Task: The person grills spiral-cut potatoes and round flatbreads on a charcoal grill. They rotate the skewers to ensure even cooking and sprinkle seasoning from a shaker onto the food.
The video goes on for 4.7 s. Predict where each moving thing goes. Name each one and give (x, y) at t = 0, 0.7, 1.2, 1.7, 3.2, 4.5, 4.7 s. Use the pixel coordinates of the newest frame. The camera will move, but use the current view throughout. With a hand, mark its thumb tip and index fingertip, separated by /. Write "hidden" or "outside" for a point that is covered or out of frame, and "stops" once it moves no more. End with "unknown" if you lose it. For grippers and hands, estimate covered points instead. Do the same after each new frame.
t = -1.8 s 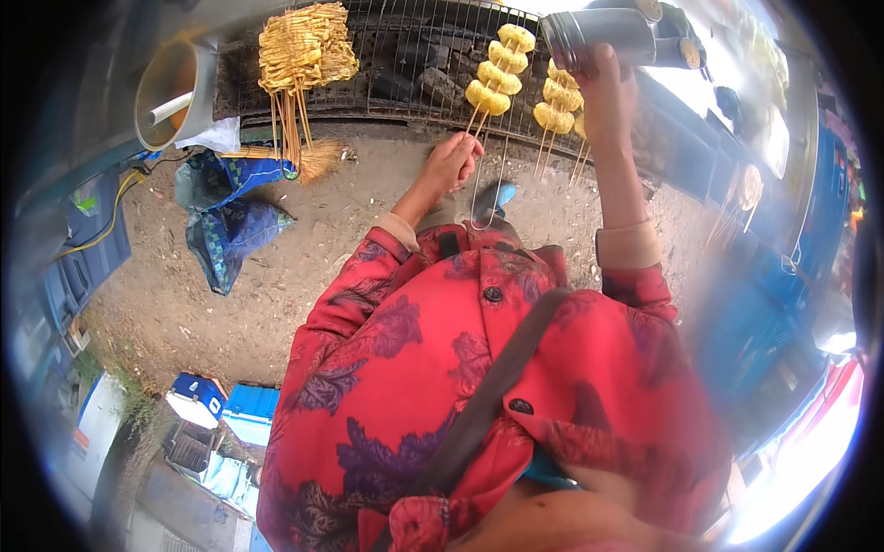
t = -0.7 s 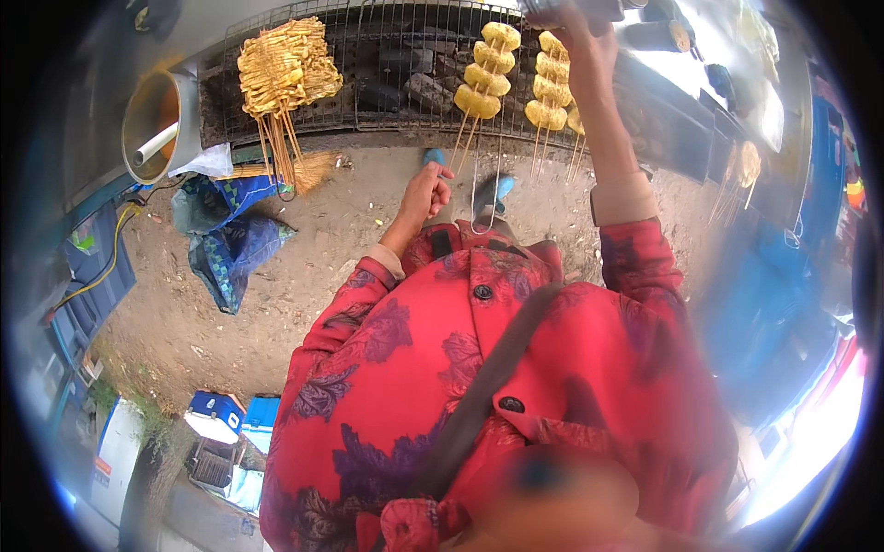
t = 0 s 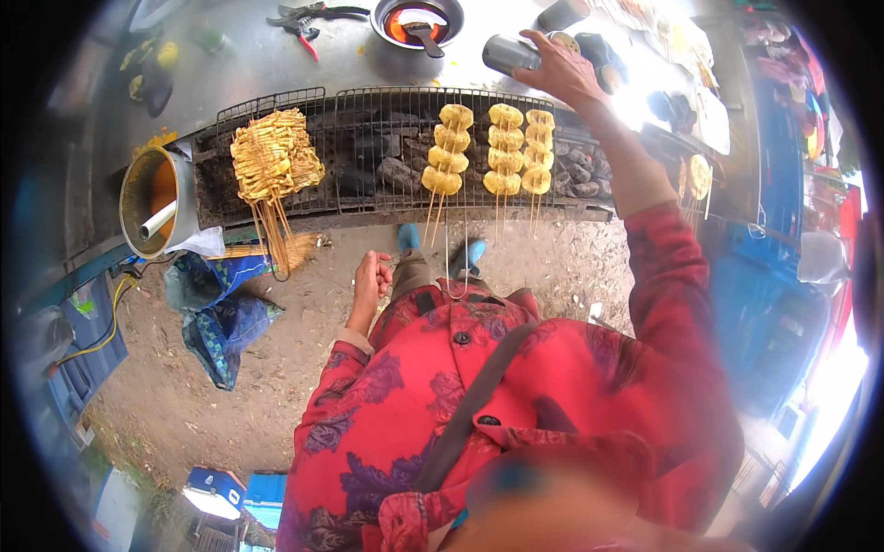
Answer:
metal seasoning shaker: (512, 58) (543, 67) (557, 106) (525, 88) (553, 121) (555, 59) (543, 62)
left hand: (369, 251)/(387, 260) (383, 257)/(396, 264) (397, 254)/(409, 260) (393, 270)/(405, 277) (442, 222)/(453, 230) (355, 299)/(361, 302) (354, 301)/(357, 302)
right hand: (513, 73)/(524, 33) (551, 71)/(558, 44) (579, 113)/(548, 98) (515, 92)/(507, 89) (545, 135)/(535, 128) (557, 61)/(573, 39) (541, 49)/(558, 30)

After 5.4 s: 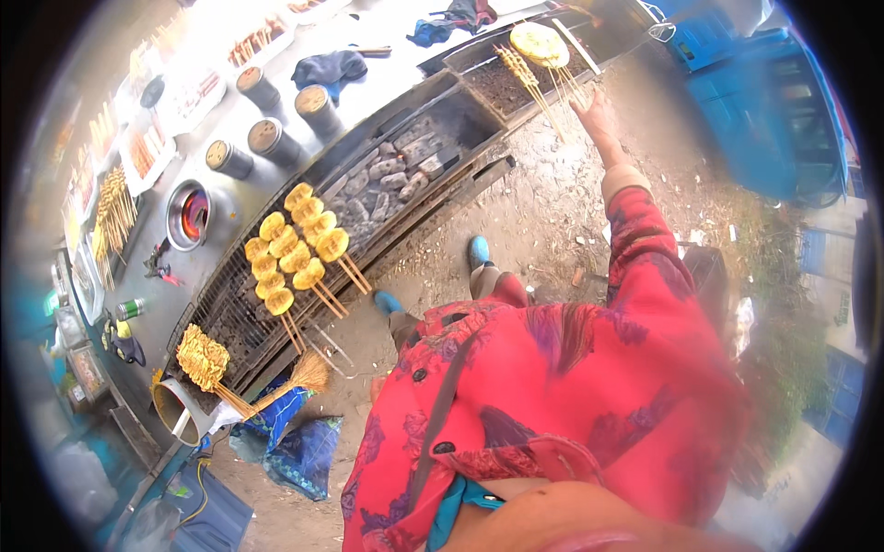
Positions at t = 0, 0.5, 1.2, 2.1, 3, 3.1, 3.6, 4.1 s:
bunch of skewered round flatbreads: (539, 44) (535, 46) (499, 46) (252, 408) (219, 461) (213, 448) (178, 426) (178, 443)
left hand: (385, 373)/(388, 371) (536, 176)/(530, 170) (535, 109)/(539, 102) (324, 418)/(320, 403) (284, 478)/(292, 463) (272, 463)/(280, 450) (227, 452)/(233, 447) (224, 464)/(229, 457)
right hand: (571, 102)/(595, 89) (566, 98)/(569, 91) (538, 122)/(524, 123) (373, 319)/(390, 316) (332, 327)/(341, 317) (325, 334)/(333, 320) (302, 324)/(322, 308) (308, 316)/(318, 315)

